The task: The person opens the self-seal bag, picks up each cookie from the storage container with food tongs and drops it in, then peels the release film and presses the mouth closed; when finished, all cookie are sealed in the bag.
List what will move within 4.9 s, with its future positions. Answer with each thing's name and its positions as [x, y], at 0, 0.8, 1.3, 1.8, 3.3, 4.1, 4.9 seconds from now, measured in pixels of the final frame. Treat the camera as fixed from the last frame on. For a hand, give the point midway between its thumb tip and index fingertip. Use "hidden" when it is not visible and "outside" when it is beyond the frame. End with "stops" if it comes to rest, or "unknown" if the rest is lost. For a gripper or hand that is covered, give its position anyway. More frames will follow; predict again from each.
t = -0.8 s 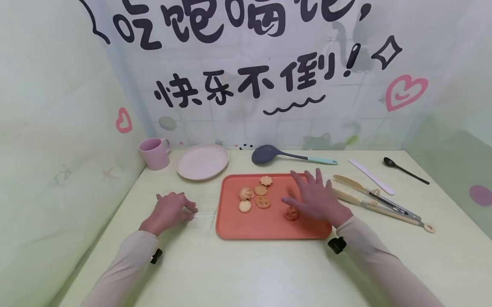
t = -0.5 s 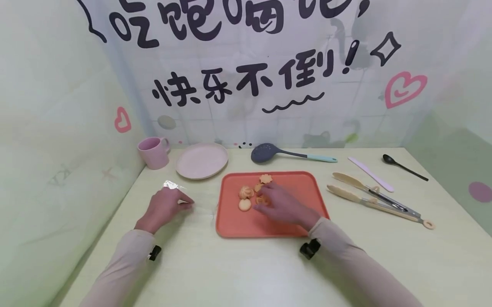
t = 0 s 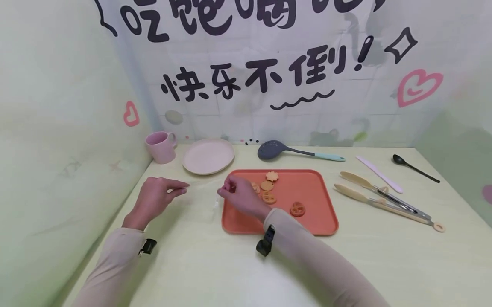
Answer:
food tongs: [387, 201] [387, 201] [387, 201] [384, 194] [345, 204] [343, 202] [307, 191]
dark brown pretzel cookie: [298, 209] [298, 209] [298, 209] [298, 209] [298, 209] [294, 208] [262, 198]
right hand: [221, 193] [225, 192] [344, 180] [376, 194] [338, 207] [341, 209] [305, 198]

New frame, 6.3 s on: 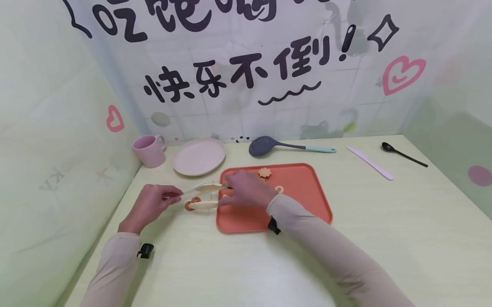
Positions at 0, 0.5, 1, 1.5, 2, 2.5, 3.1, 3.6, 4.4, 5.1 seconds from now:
food tongs: [229, 194] [271, 191] [283, 183] [280, 183] [258, 190] [227, 197] [212, 198] [217, 198] [261, 192] [279, 197]
swirl butter cookie: [244, 187] [244, 187] [244, 187] [242, 186] [221, 192] [192, 199] [178, 201] [180, 204] stops
right hand: [225, 199] [264, 195] [276, 189] [272, 187] [256, 195] [224, 202] [206, 203] [214, 203] [255, 198] [273, 202]

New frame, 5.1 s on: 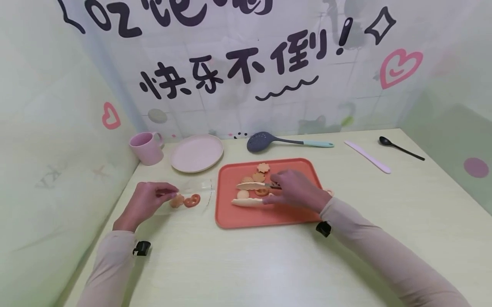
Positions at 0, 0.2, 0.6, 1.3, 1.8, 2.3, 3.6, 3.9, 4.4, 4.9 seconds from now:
food tongs: [277, 193] [277, 193] [273, 191] [234, 190] [216, 192] [209, 194] [278, 180] [281, 180] [268, 181] [239, 188]
pale round cookie: [243, 195] [243, 195] [238, 193] [203, 195] [184, 197] [179, 198] hidden hidden hidden hidden
small golden cookie: [248, 181] [248, 181] [248, 181] [248, 181] [248, 181] [248, 181] [248, 181] [246, 182] [231, 185] [203, 195]
right hand: [271, 198] [272, 198] [268, 196] [231, 195] [211, 196] [203, 200] [271, 185] [277, 185] [264, 187] [236, 194]

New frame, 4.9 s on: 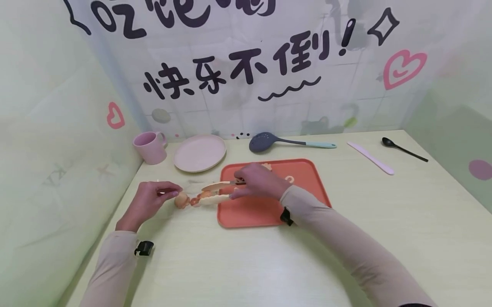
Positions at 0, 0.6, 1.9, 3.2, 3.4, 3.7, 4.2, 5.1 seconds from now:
food tongs: [241, 188] [217, 190] [260, 178] [304, 190] [304, 191] [300, 188] [258, 189] [239, 184]
small golden cookie: [205, 194] [182, 195] hidden hidden hidden hidden hidden hidden
golden pretzel cookie: [265, 191] [265, 191] [265, 191] [262, 190] [261, 190] [257, 188] [215, 192] [202, 190]
right hand: [238, 194] [214, 195] [254, 184] [304, 195] [303, 196] [299, 194] [257, 195] [237, 190]

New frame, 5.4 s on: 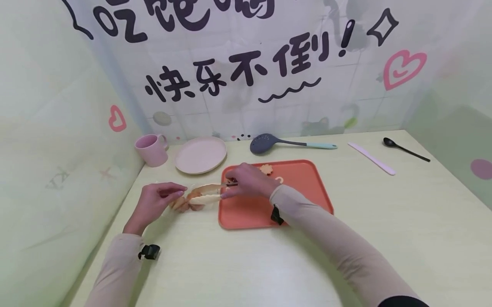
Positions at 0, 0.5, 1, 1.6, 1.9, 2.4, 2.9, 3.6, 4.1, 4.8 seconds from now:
food tongs: [231, 188] [230, 189] [227, 190] [252, 183] [289, 166] [307, 167] [304, 169] [258, 185] [241, 185] [230, 187]
flower-shaped cookie: [267, 169] [267, 169] [267, 169] [267, 169] [267, 169] [267, 169] [264, 170] [217, 191] [201, 193] [190, 195]
right hand: [226, 195] [226, 194] [225, 196] [250, 187] [286, 171] [305, 172] [304, 173] [259, 189] [241, 189] [228, 192]

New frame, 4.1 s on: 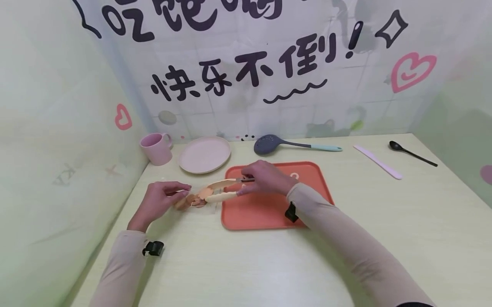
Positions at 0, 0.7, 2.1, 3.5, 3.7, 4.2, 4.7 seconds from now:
food tongs: [244, 186] [234, 188] [282, 178] [289, 183] [274, 188] [245, 191] [231, 192]
flower-shaped cookie: [205, 193] [194, 195] [193, 195] [193, 195] [193, 195] [193, 195] hidden
tan round cookie: [263, 181] [263, 181] [263, 181] [250, 184] [233, 190] [208, 192] [195, 194]
right hand: [245, 190] [232, 192] [277, 182] [290, 187] [274, 192] [246, 196] [232, 196]

